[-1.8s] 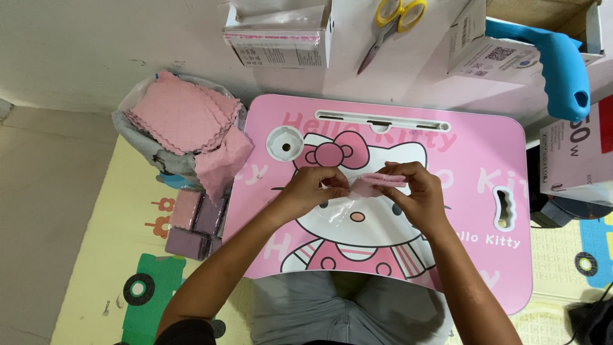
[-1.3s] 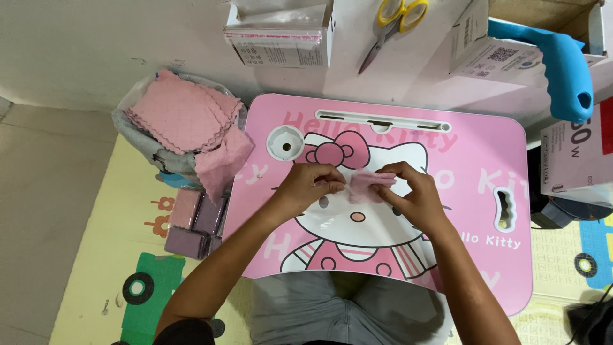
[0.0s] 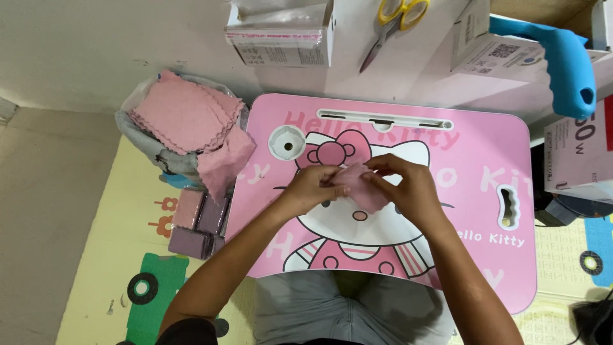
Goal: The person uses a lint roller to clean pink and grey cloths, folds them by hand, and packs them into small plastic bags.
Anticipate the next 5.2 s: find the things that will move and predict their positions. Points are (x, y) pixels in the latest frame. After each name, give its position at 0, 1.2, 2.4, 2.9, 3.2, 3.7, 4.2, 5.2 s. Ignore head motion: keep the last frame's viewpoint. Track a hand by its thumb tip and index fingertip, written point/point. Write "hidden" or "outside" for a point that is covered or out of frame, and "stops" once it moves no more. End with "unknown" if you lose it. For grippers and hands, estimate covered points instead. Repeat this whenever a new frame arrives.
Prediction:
left hand: (346, 191)/(347, 176) (350, 189)/(352, 181) (348, 169)/(356, 175) (353, 165)/(358, 163) (355, 167)/(360, 162) (350, 166)/(359, 163) (342, 168)/(351, 166) (328, 177)/(333, 166)
right hand: (369, 177)/(366, 164) (364, 191)/(360, 180) (394, 167)/(399, 150) (381, 181)/(375, 175) (383, 176)/(381, 168) (393, 171)/(385, 158) (393, 174)/(385, 167) (403, 192)/(396, 193)

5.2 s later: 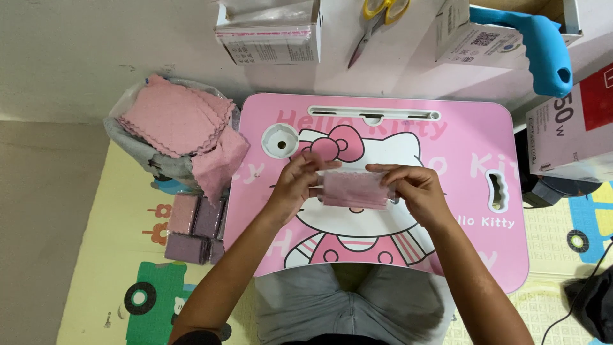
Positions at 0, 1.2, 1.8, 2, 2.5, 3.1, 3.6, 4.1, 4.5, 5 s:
folded pink cloth: (354, 189) (323, 164) (285, 199) (262, 215) (205, 241) (212, 230) (216, 228) (217, 221) (191, 219) (188, 225)
small clear plastic bag: (354, 189) (323, 164) (285, 199) (262, 215) (205, 241) (212, 230) (216, 228) (217, 221) (191, 219) (188, 225)
two-sided grey and pink cloth: (172, 116) (172, 116) (172, 116) (172, 116) (172, 116) (172, 116) (172, 116) (172, 116) (172, 116) (164, 128)
left hand: (317, 174)/(322, 163) (323, 186)/(320, 170) (270, 216)/(272, 203) (243, 227)/(241, 216) (196, 256)/(195, 256) (209, 241)/(192, 239) (210, 242)/(187, 241) (227, 236)/(209, 223) (200, 225)/(185, 216) (163, 158)/(165, 165)
right hand: (391, 185)/(384, 185) (341, 190)/(330, 169) (306, 190)/(299, 164) (279, 205)/(272, 180) (242, 201)/(232, 175) (254, 202)/(245, 177) (249, 209)/(241, 180) (251, 210)/(241, 181) (254, 201)/(246, 183) (209, 148)/(197, 141)

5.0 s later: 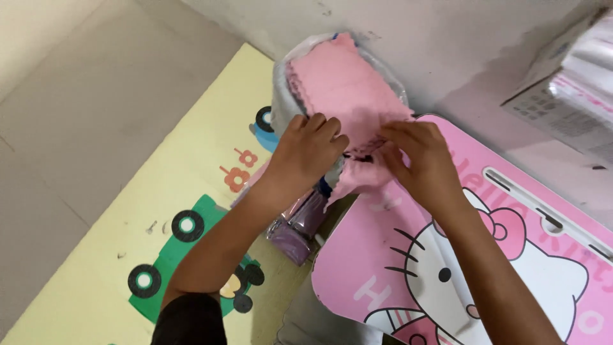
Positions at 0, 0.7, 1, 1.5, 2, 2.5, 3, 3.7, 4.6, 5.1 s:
folded pink cloth: (293, 193) (290, 208) stops
small clear plastic bag: (293, 193) (290, 208) stops
two-sided grey and pink cloth: (345, 91) (327, 90) (337, 115) (487, 262) (461, 283) (445, 279) (455, 284) (455, 277) (440, 278) (441, 276)
blue lint roller: outside outside outside outside outside outside outside outside (515, 323) (518, 320)
left hand: (339, 129)/(336, 138) (314, 56)/(314, 52) (366, 56)/(367, 53) (540, 311)/(526, 285) (483, 236)/(490, 228) (451, 269)/(470, 254) (459, 281)/(490, 265) (452, 258)/(482, 240) (447, 244)/(474, 228) (445, 243)/(473, 226)
right hand: (384, 147)/(377, 133) (354, 120)/(371, 64) (313, 162)/(374, 77) (546, 289)/(524, 288) (501, 284)/(511, 285) (602, 318)/(611, 306) outside outside outside/(497, 324) (502, 342)/(504, 321)

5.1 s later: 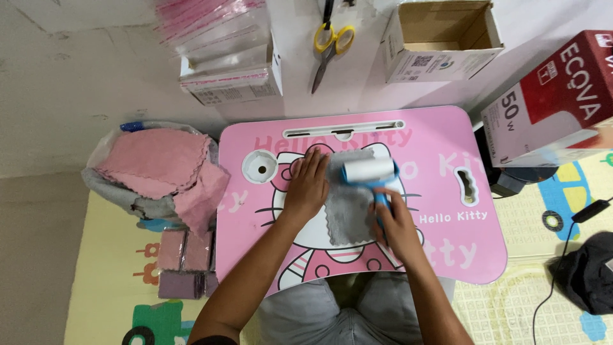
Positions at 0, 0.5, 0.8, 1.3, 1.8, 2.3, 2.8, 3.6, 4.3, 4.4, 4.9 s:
blue lint roller: (374, 184) (374, 201) (372, 218) (353, 172) (383, 242) (342, 167) (378, 249) (365, 247) (360, 168) (359, 166) (384, 253)
left hand: (323, 178)/(327, 155) (324, 182)/(323, 156) (324, 182)/(323, 155) (315, 179)/(319, 155) (324, 177)/(324, 160) (306, 167)/(308, 148) (328, 180)/(324, 163) (319, 177)/(322, 168) (323, 180)/(322, 168) stops
right hand: (381, 204)/(376, 192) (382, 225)/(376, 212) (382, 244)/(376, 229) (362, 191)/(355, 179) (404, 268)/(391, 257) (352, 181)/(341, 172) (397, 274)/(386, 269) (384, 269)/(373, 261) (367, 182)/(360, 175) (366, 180)/(359, 173) (406, 282)/(394, 273)

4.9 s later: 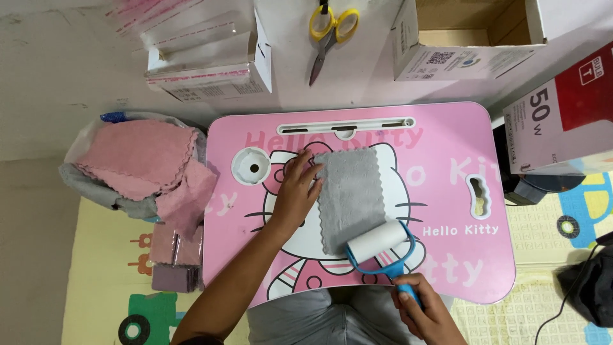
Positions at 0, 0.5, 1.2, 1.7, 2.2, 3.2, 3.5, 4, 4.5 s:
two-sided grey and pink cloth: (350, 199) (344, 202) (348, 199) (344, 204) (350, 196) (361, 198) (361, 198) (362, 197) (356, 195)
blue lint roller: (386, 258) (334, 172) (376, 259) (360, 167) (384, 248) (511, 45) (500, 30) (511, 38) (493, 46)
left hand: (322, 179)/(323, 164) (295, 164)/(301, 147) (328, 188)/(326, 164) (321, 181)/(322, 165) (324, 182)/(322, 161) (334, 177)/(332, 156) (332, 179)/(331, 158) (332, 176)/(332, 155) (329, 170)/(324, 150)
right hand: (407, 294)/(394, 284) (345, 191)/(337, 181) (387, 293)/(378, 283) (365, 187)/(359, 178) (395, 282)/(389, 273) (503, 113)/(512, 80) (501, 84)/(514, 33) outside (389, 161)/(379, 143)

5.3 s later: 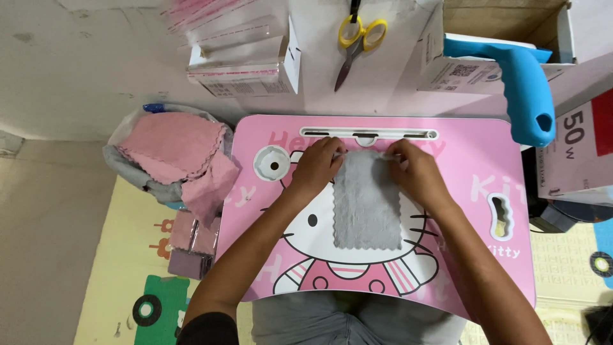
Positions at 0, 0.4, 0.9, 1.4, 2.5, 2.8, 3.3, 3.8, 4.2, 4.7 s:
two-sided grey and pink cloth: (367, 199) (367, 199) (367, 210) (365, 213) (365, 205) (359, 204) (364, 202) (365, 207) (361, 203) (360, 199)
blue lint roller: (517, 72) (517, 72) (517, 72) (517, 72) (517, 72) (517, 72) (517, 72) (525, 53) (417, 220) (386, 211)
left hand: (341, 157)/(343, 152) (340, 160)/(343, 152) (336, 220)/(337, 218) (335, 228)/(334, 228) (327, 201)/(336, 197) (329, 187)/(337, 180) (336, 194)/(340, 179) (339, 198)/(342, 183) (343, 214)/(340, 180) (341, 224)/(339, 174)
right hand: (391, 168)/(389, 153) (402, 166)/(404, 156) (399, 225)/(398, 221) (399, 234)/(396, 231) (353, 261)/(353, 248) (330, 260)/(329, 241) (582, 142)/(580, 101) (555, 100)/(562, 39) (434, 270)/(429, 244) (394, 244)/(389, 225)

